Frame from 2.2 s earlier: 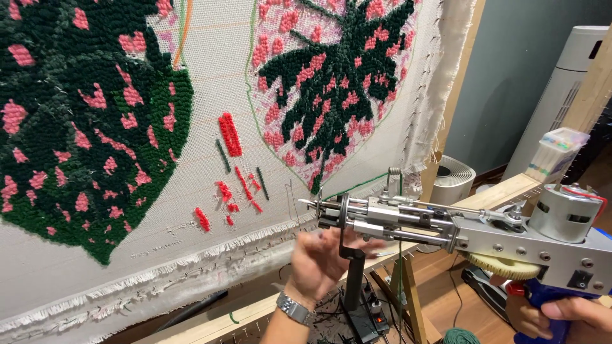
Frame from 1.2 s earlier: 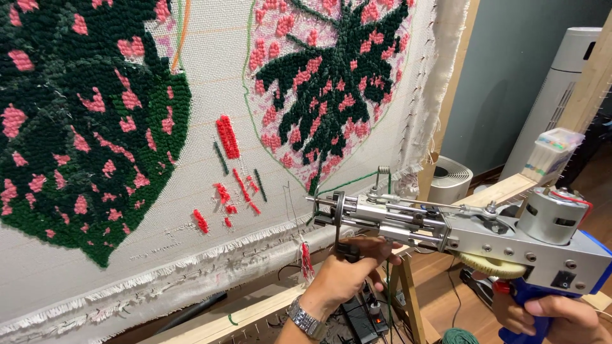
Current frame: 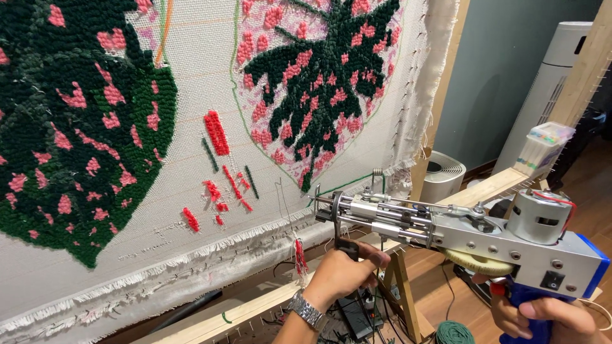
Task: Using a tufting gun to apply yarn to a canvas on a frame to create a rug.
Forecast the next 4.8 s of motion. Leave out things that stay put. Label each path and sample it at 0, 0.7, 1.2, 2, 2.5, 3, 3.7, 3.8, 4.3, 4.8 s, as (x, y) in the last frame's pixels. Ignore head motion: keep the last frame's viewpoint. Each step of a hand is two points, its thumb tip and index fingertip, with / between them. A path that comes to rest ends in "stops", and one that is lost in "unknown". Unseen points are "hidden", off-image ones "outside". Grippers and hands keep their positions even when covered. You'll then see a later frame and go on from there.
silver and blue tufting gun: (475, 240) (456, 234) (453, 231) (430, 229) (426, 232) (436, 227) (468, 240) (472, 237) (466, 234) (456, 230)
left hand: (381, 258)/(385, 264) (373, 236)/(372, 237) (372, 236)/(370, 237) (355, 231)/(355, 227) (351, 231)/(351, 221) (354, 228)/(350, 216) (379, 237)/(380, 219) (381, 230)/(391, 226) (383, 248)/(393, 247) (371, 250)/(377, 255)
right hand: (528, 308)/(489, 282) (498, 298)/(485, 285) (497, 295)/(482, 281) (461, 296)/(443, 270) (456, 297)/(439, 276) (466, 296)/(448, 272) (510, 304)/(498, 284) (515, 305)/(502, 285) (513, 305)/(495, 284) (499, 299)/(482, 281)

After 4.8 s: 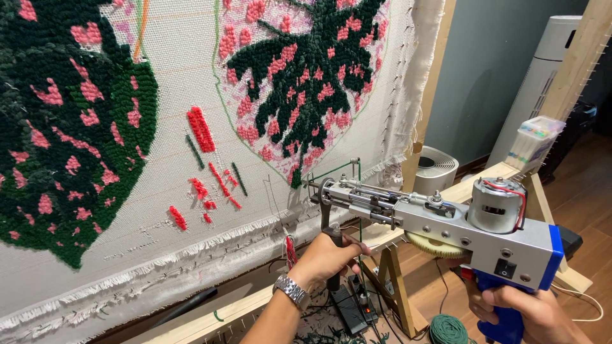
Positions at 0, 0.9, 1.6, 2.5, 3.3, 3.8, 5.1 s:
silver and blue tufting gun: (445, 226) (417, 222) (419, 217) (455, 218) (475, 227) (470, 225) (431, 215)
left hand: (361, 247)/(367, 252) (352, 227)/(352, 234) (345, 228)/(353, 218) (373, 228)/(370, 214) (389, 236)/(394, 231) (380, 236)/(389, 231) (362, 237)/(364, 238)
right hand: (488, 294)/(471, 276) (448, 291)/(430, 266) (453, 283)/(432, 266) (503, 289)/(480, 264) (525, 297)/(498, 271) (515, 294)/(487, 270) (475, 284)/(448, 263)

